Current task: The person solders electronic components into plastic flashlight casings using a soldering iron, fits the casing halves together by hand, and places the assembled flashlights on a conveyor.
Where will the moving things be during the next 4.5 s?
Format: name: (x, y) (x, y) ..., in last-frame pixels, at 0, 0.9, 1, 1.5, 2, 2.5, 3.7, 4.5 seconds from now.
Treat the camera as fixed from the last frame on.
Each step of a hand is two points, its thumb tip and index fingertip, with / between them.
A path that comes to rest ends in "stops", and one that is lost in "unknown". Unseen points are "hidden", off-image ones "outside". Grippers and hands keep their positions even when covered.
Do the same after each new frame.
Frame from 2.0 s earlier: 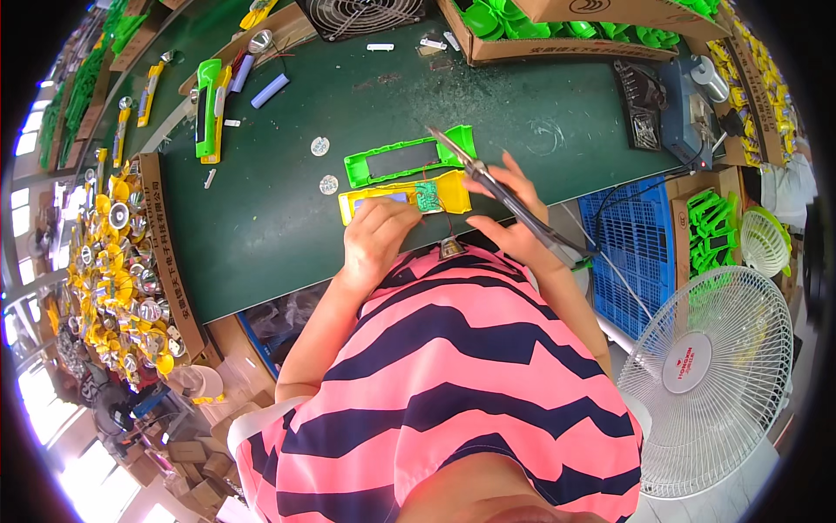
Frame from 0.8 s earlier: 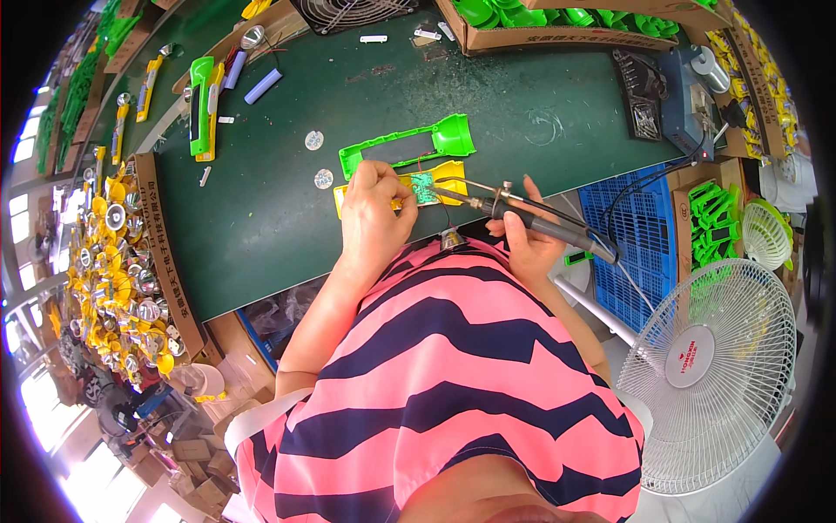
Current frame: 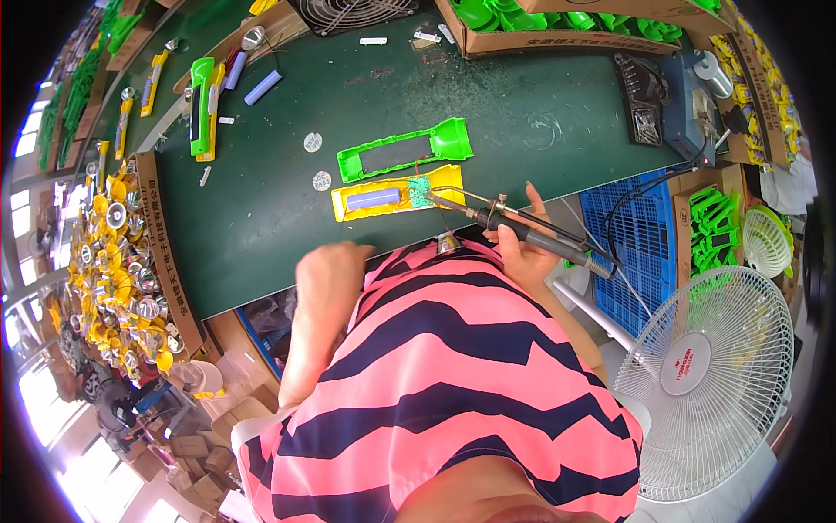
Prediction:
soldering iron: (525, 233) (525, 231) (525, 229) (524, 228) (524, 223) (525, 223) (600, 178) (601, 192)
green flashlight casing half: (404, 150) (404, 150) (404, 150) (404, 150) (404, 150) (404, 150) (389, 176) outside
yellow flashlight casing with circuit board: (400, 195) (400, 193) (399, 193) (399, 193) (399, 193) (399, 193) (406, 193) outside
left hand: (363, 255)/(352, 257) (401, 226)/(413, 202) (399, 226)/(413, 203) (397, 224)/(412, 203) (397, 220)/(413, 203) (396, 220)/(414, 204) (366, 213)/(344, 200) outside
right hand: (495, 227)/(504, 210) (496, 224)/(503, 211) (496, 225)/(502, 208) (495, 223)/(503, 210) (501, 218)/(504, 206) (495, 219)/(501, 207) (584, 169)/(592, 157) (587, 175)/(604, 165)

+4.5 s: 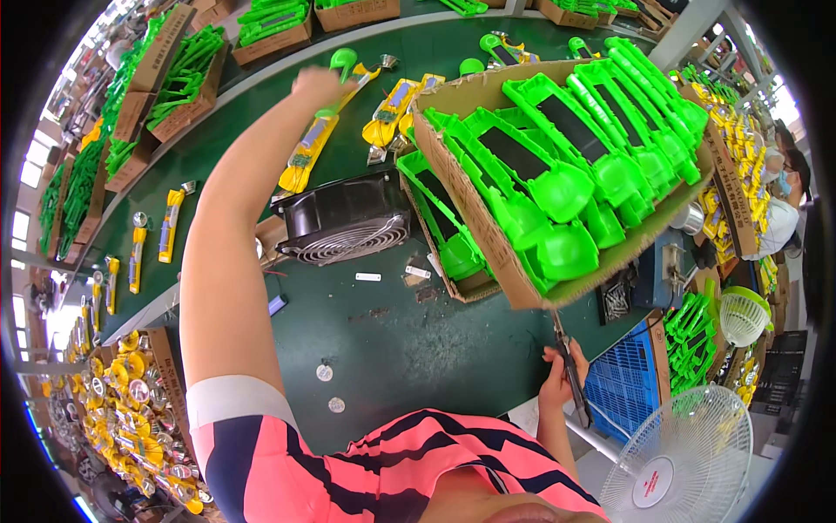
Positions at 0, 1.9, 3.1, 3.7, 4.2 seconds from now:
soldering iron: (571, 370) (684, 407) (480, 405) (474, 391) (501, 413)
yellow flashlight casing with circuit board: (307, 152) (383, 419) (397, 463) stops
green flashlight casing half: hidden (594, 364) (411, 395) (414, 395) (419, 401)
green flashlight casing half: hidden (608, 323) (455, 360) stops
left hand: (357, 93)/(330, 86) (408, 414)/(413, 408) (379, 400)/(380, 400) stops
right hand: (559, 357)/(574, 345) (652, 376)/(671, 363) (462, 409)/(465, 396) (453, 396)/(451, 391) (481, 413)/(483, 399)

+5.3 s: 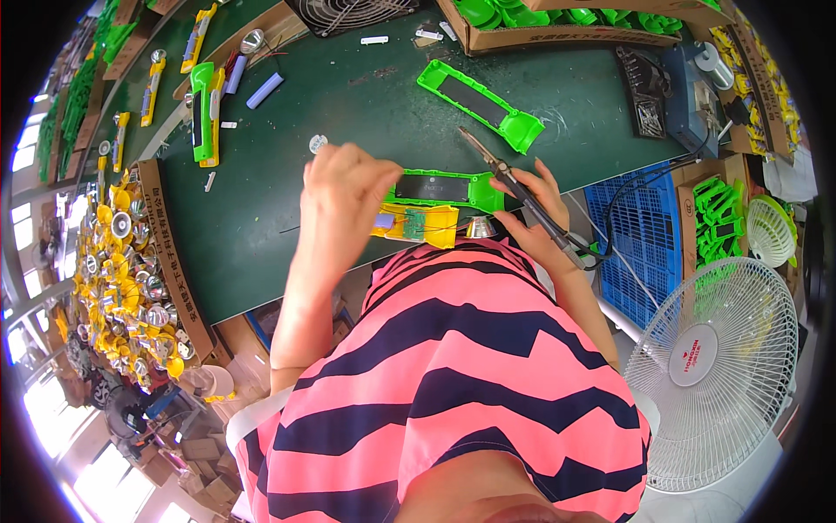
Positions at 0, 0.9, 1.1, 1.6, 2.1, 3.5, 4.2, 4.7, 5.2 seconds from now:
soldering iron: (522, 195) (506, 196) (542, 183) (526, 187) (542, 218) (508, 201) (526, 226) (540, 224) (543, 232)
yellow flashlight casing with circuit board: (402, 224) (402, 224) (402, 224) (402, 224) (402, 224) (408, 203) stops
green flashlight casing half: (438, 188) (406, 186) (412, 156) stops
left hand: (386, 184)/(391, 174) (418, 193)/(422, 192) (414, 193)/(419, 190) (414, 191)/(418, 189) (414, 191)/(418, 189) (421, 213)/(418, 207) (412, 208)/(409, 204) stops
right hand: (498, 214)/(512, 176) (478, 205)/(487, 168) (514, 188)/(520, 169) (502, 189)/(501, 179) (509, 217)/(514, 198) (478, 220)/(490, 178) (497, 226)/(505, 210) (517, 222)/(523, 204) (522, 227)/(526, 208)

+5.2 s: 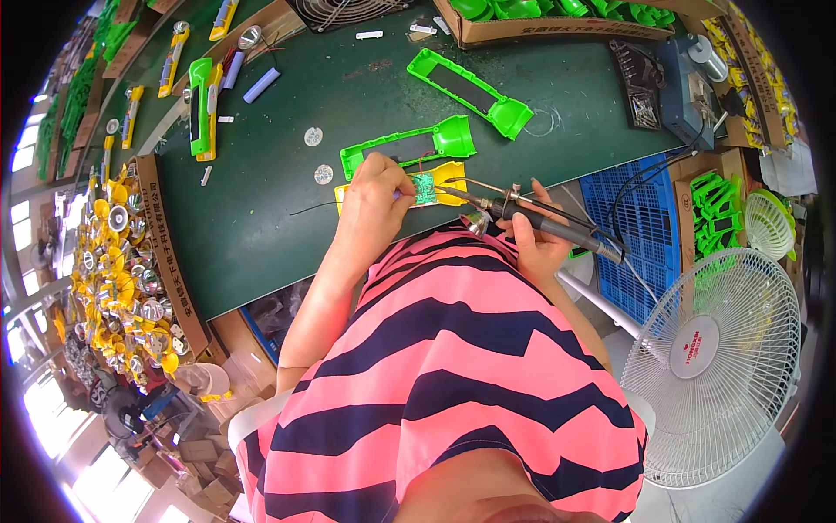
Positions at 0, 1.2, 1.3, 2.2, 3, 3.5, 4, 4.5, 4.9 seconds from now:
soldering iron: (538, 222) (532, 224) (532, 224) (544, 213) (525, 146) (531, 161) (536, 159) (531, 162) (526, 149)
yellow flashlight casing with circuit board: (404, 191) (402, 189) (402, 189) (402, 189) (411, 191) outside outside outside hidden
green flashlight casing half: (408, 146) (408, 146) (408, 146) (408, 146) (395, 168) outside outside outside hidden
yellow flashlight casing with circuit board: (225, 16) (225, 16) (225, 16) (225, 16) (225, 16) outside outside outside (397, 187)
left hand: (408, 198)/(405, 189) (407, 216)/(417, 199) (408, 216)/(416, 201) (410, 209)/(417, 199) (375, 216)/(352, 198) outside outside (281, 10)/outside (393, 207)/(390, 162)
right hand: (517, 217)/(521, 199) (502, 221)/(508, 208) (499, 220)/(507, 207) (521, 207)/(527, 188) (520, 144)/(513, 120) (525, 165)/(523, 138) (528, 168)/(526, 143) (524, 163)/(522, 135) (521, 152)/(519, 125)

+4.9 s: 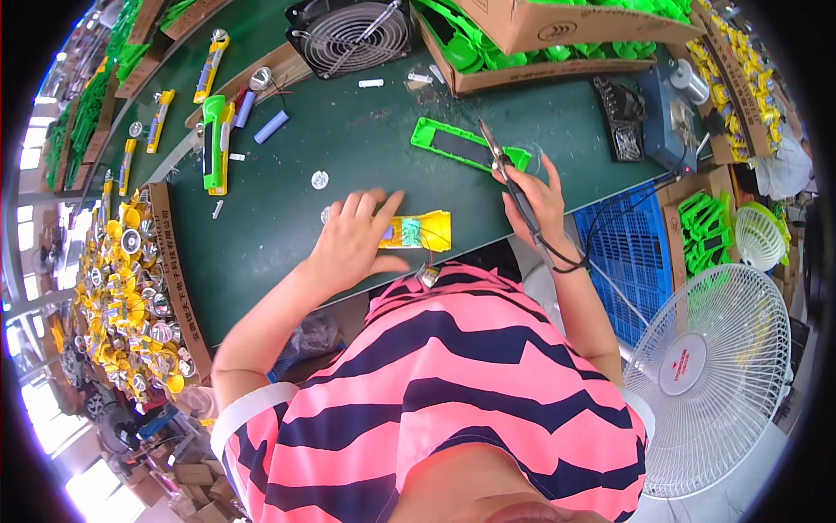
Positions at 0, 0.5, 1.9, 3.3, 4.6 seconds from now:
soldering iron: (516, 194) (513, 202) (483, 200) (505, 217) (516, 199)
green flashlight casing half: (468, 148) (457, 160) (417, 212) (427, 206) (399, 209)
left hand: (394, 250)/(392, 208) (412, 226)/(410, 222) (380, 214)/(381, 215) (391, 228)/(408, 211) (410, 211)/(414, 210)
right hand: (511, 196)/(509, 172) (499, 198)/(502, 174) (457, 205)/(457, 201) (477, 229)/(491, 195) (492, 205)/(493, 192)

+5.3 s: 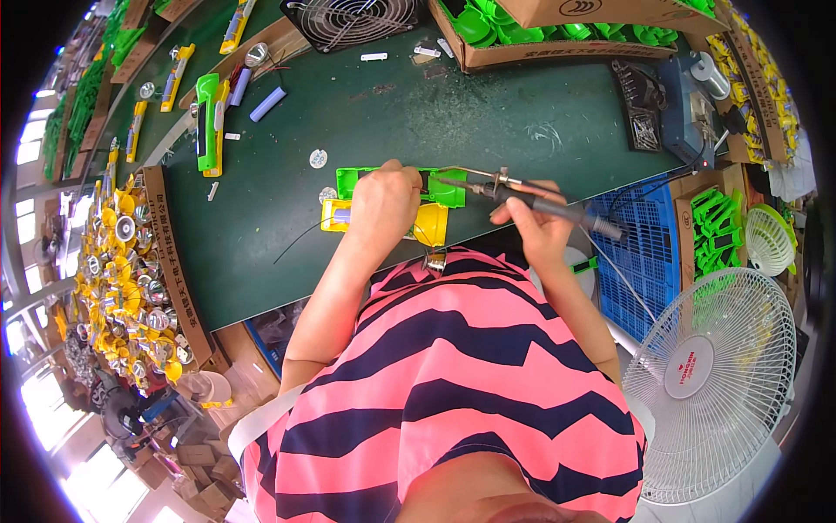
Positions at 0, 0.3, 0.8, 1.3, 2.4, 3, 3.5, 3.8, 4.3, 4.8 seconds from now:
soldering iron: (538, 204) (466, 224) (484, 198) (514, 244) (519, 241) (558, 228) (591, 192) (602, 174) (605, 196) (715, 164)
green flashlight casing half: (401, 186) (401, 182) (404, 165) (409, 159) (409, 159) (409, 159) (395, 178) (356, 137) outside outside
yellow flashlight casing with circuit board: (385, 220) (385, 220) (397, 205) (395, 200) (398, 200) (402, 201) (405, 201) (367, 162) outside outside
yellow flashlight casing with circuit board: (236, 25) (236, 25) (236, 25) (236, 25) (236, 25) (236, 25) (236, 25) (236, 25) (236, 25) outside
right hand: (508, 204)/(512, 190) (438, 254)/(448, 198) (457, 226)/(454, 171) (486, 244)/(493, 230) (486, 238)/(497, 226) (535, 216)/(547, 202) (575, 184)/(584, 173) (587, 159)/(594, 150) (592, 178)/(603, 170) (705, 149)/(720, 147)

